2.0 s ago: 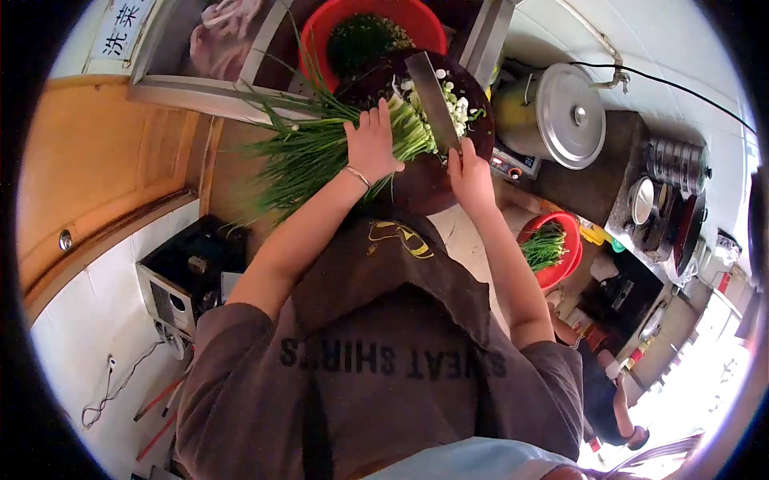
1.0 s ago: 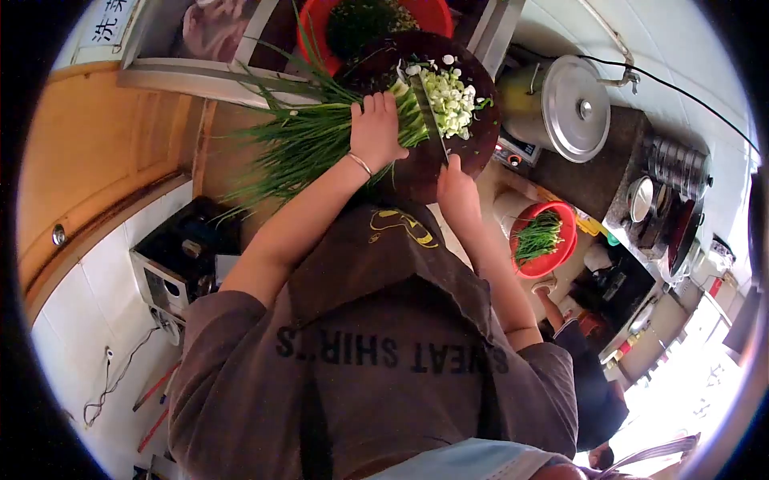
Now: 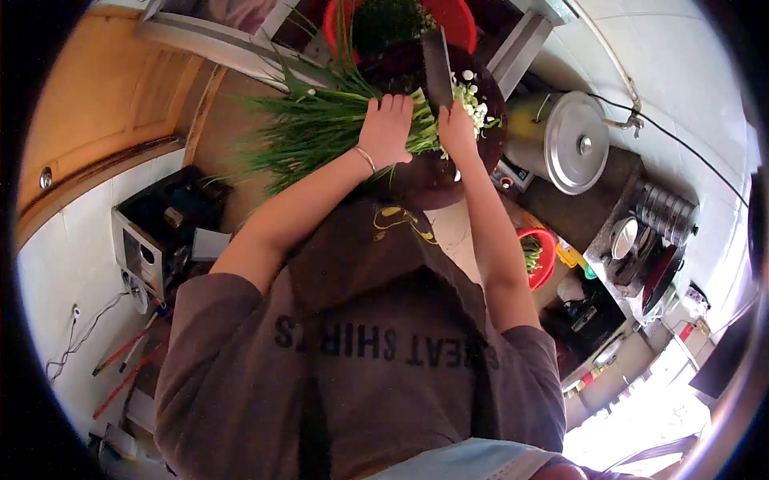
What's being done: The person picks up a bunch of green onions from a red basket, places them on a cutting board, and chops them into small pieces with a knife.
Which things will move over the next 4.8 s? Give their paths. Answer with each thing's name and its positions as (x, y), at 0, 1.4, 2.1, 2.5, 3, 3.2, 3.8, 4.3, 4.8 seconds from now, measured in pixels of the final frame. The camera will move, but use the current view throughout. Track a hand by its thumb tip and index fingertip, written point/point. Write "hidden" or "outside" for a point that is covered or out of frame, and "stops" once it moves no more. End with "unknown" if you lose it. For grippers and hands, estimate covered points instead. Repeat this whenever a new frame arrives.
steel cleaver: (437, 72) (441, 82) (426, 87) (429, 87) (428, 88) (429, 88) (428, 89) (447, 132) (433, 107)
bunch of green onions: (342, 125) (343, 129) (345, 128) (350, 141) (352, 142) (352, 141) (344, 134) (341, 134) (337, 135)
left hand: (406, 155)/(408, 104) (405, 154)/(403, 101) (417, 155)/(403, 94) (392, 112)/(355, 89) (400, 119)/(387, 86) (399, 122)/(381, 81) (410, 176)/(410, 99) (402, 158)/(396, 98) (403, 158)/(398, 103)
right hand: (441, 107)/(449, 103) (450, 126)/(458, 124) (439, 131)/(446, 117) (438, 135)/(446, 124) (438, 135)/(444, 125) (438, 132)/(446, 126) (437, 134)/(444, 128) (460, 181)/(467, 179) (440, 153)/(447, 152)

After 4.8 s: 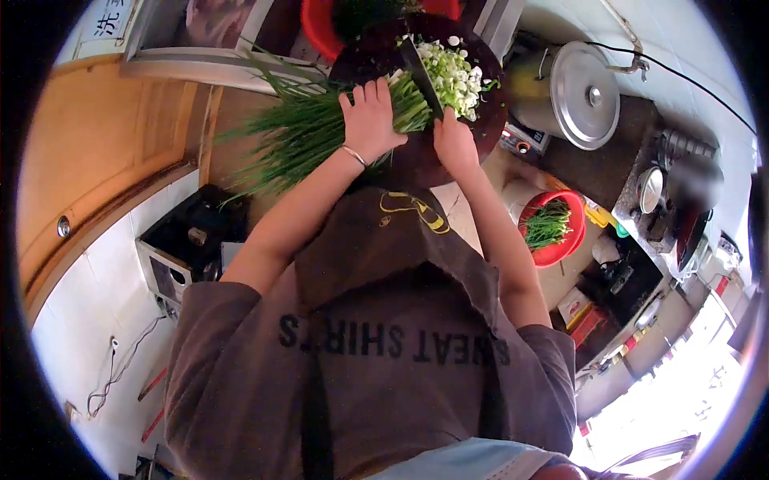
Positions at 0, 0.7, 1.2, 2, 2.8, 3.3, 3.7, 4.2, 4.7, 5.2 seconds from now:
steel cleaver: (422, 79) (412, 64) (414, 91) (393, 58) (410, 63) (399, 73) (420, 97) (409, 68) (386, 69) (417, 82)
bunch of green onions: (328, 126) (325, 122) (325, 122) (320, 122) (320, 129) (322, 123) (321, 121) (320, 121) (318, 125) (352, 117)
left hand: (401, 136)/(382, 81) (399, 137)/(381, 79) (399, 133)/(382, 78) (393, 133)/(381, 80) (393, 134)/(370, 81) (395, 135)/(375, 82) (398, 127)/(374, 80) (396, 125)/(374, 78) (395, 122)/(372, 82) (406, 127)/(398, 79)
right hand: (438, 124)/(446, 122) (427, 109)/(436, 106) (426, 139)/(436, 136) (420, 99)/(426, 94) (430, 106)/(438, 99) (417, 97)/(421, 88) (447, 146)/(454, 142) (427, 113)/(436, 106) (403, 115)/(409, 110) (430, 137)/(436, 123)

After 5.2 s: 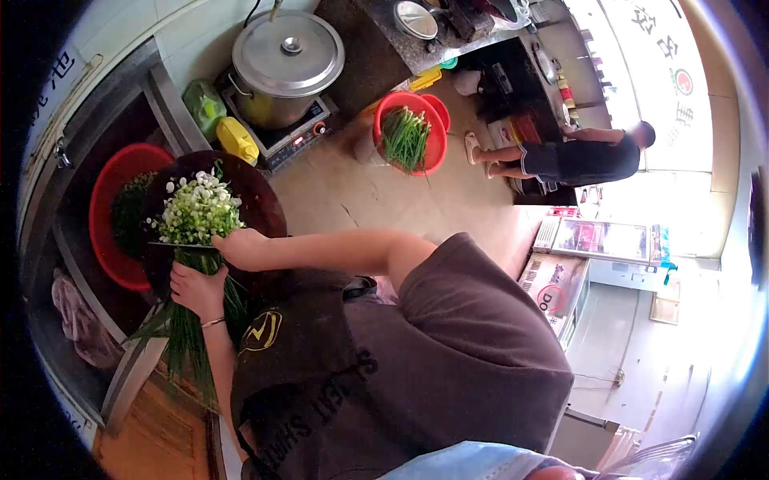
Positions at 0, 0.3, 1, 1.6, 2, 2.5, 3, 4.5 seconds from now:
steel cleaver: (184, 246) (185, 246) (205, 253) (260, 251) (254, 252) (243, 249) (165, 261) (172, 259)
bunch of green onions: (192, 312) (191, 316) (194, 319) (198, 316) (197, 323) (191, 330) stops
left hand: (218, 270)/(176, 262) (217, 270)/(174, 264) (222, 269)/(174, 262) (224, 275)/(172, 262) (226, 288)/(165, 267) (224, 287)/(171, 280) stops
right hand: (231, 256)/(224, 243) (233, 256)/(230, 246) (254, 261)/(256, 252) (311, 252)/(299, 245) (298, 249)/(294, 244) (285, 253)/(284, 244) (206, 252)/(203, 246) (195, 252)/(189, 249)

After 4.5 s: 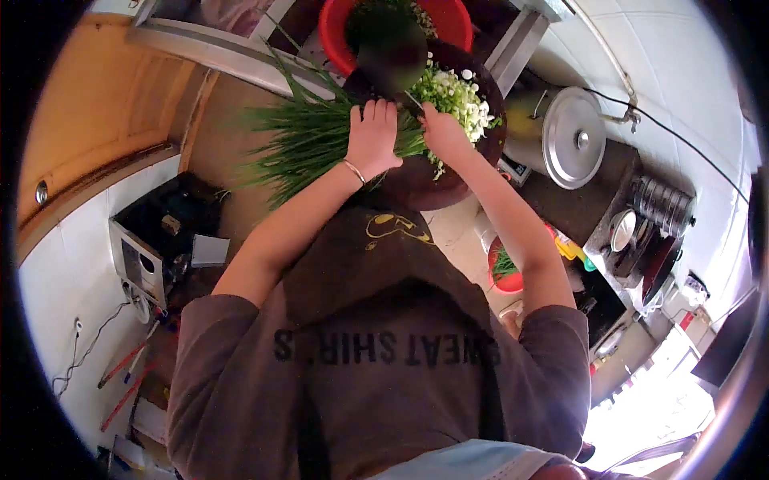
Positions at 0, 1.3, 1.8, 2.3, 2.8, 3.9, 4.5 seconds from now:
steel cleaver: (408, 96) (416, 125) (421, 130) (419, 101) (445, 142) (415, 97) (394, 83)
left hand: (397, 159)/(391, 104) (396, 152)/(385, 104) (399, 153)/(383, 101) (398, 152)/(394, 100) (383, 154)/(374, 85) (380, 166)/(374, 104) (381, 165)/(372, 105)
right hand: (425, 123)/(425, 115) (426, 162)/(433, 158) (434, 175)/(443, 171) (433, 148)/(440, 143) (458, 190)/(465, 187) (441, 145)/(449, 141) (418, 122)/(424, 116)

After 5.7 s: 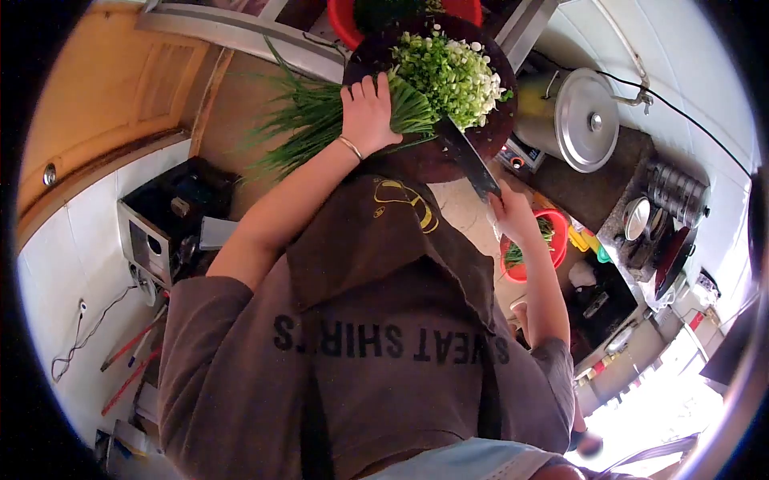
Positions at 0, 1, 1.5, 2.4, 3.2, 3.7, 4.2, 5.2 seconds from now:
steel cleaver: (466, 157) (437, 115) (437, 95) (422, 110) (406, 95) (388, 60) (463, 150) (456, 19)
bunch of green onions: (341, 116) (343, 122) (341, 120) (336, 121) (326, 126) (328, 124) stops
pile of chopped green onion: (451, 79) (451, 79) (451, 79) (451, 79) (451, 79) (451, 79) (451, 79) (420, 65)
left hand: (396, 135)/(382, 75) (397, 136)/(379, 81) (396, 134)/(377, 81) (395, 135)/(377, 80) (384, 142)/(374, 89) (383, 136)/(375, 89) (383, 140)/(376, 90) (373, 152)/(382, 94)
right hand: (491, 198)/(495, 195) (447, 164)/(455, 161) (453, 149)/(460, 149) (435, 155)/(446, 150) (431, 139)/(440, 133) (412, 99)/(420, 95) (498, 174)/(501, 168) (502, 34)/(503, 29)

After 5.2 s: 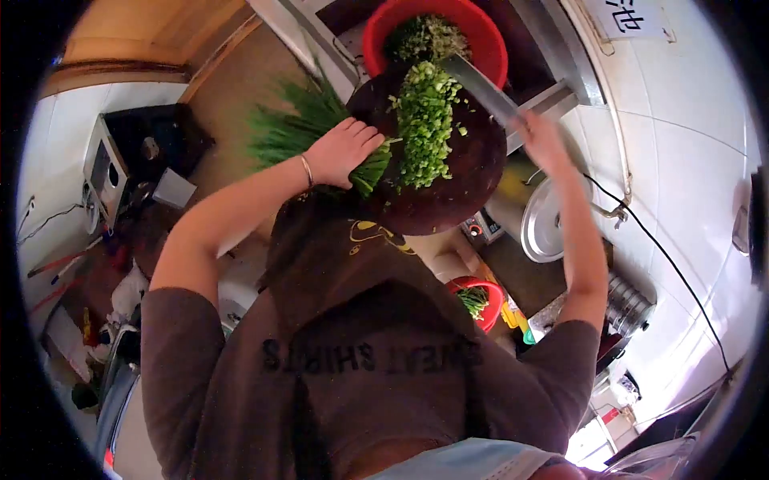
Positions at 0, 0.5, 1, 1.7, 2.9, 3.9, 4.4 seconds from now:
steel cleaver: (479, 90) (406, 149) (430, 34) (454, 111) (461, 135) (460, 135) (467, 156)
bunch of green onions: (321, 138) (318, 134) (312, 133) (317, 133) (382, 119) (376, 129) (375, 131)
pile of chopped green onion: (427, 120) (430, 115) (443, 105) (446, 60) (443, 51) stops
left hand: (349, 184)/(380, 134) (338, 179)/(381, 145) (337, 181)/(378, 142) (343, 182)/(381, 140) (425, 167)/(442, 95) (411, 168)/(437, 101) (413, 169)/(427, 109)
right hand: (514, 122)/(518, 116) (423, 189)/(431, 190) (444, 70)/(455, 76) (493, 121)/(493, 114) (458, 179)/(464, 176) (457, 180)/(463, 178) (459, 207)/(464, 206)

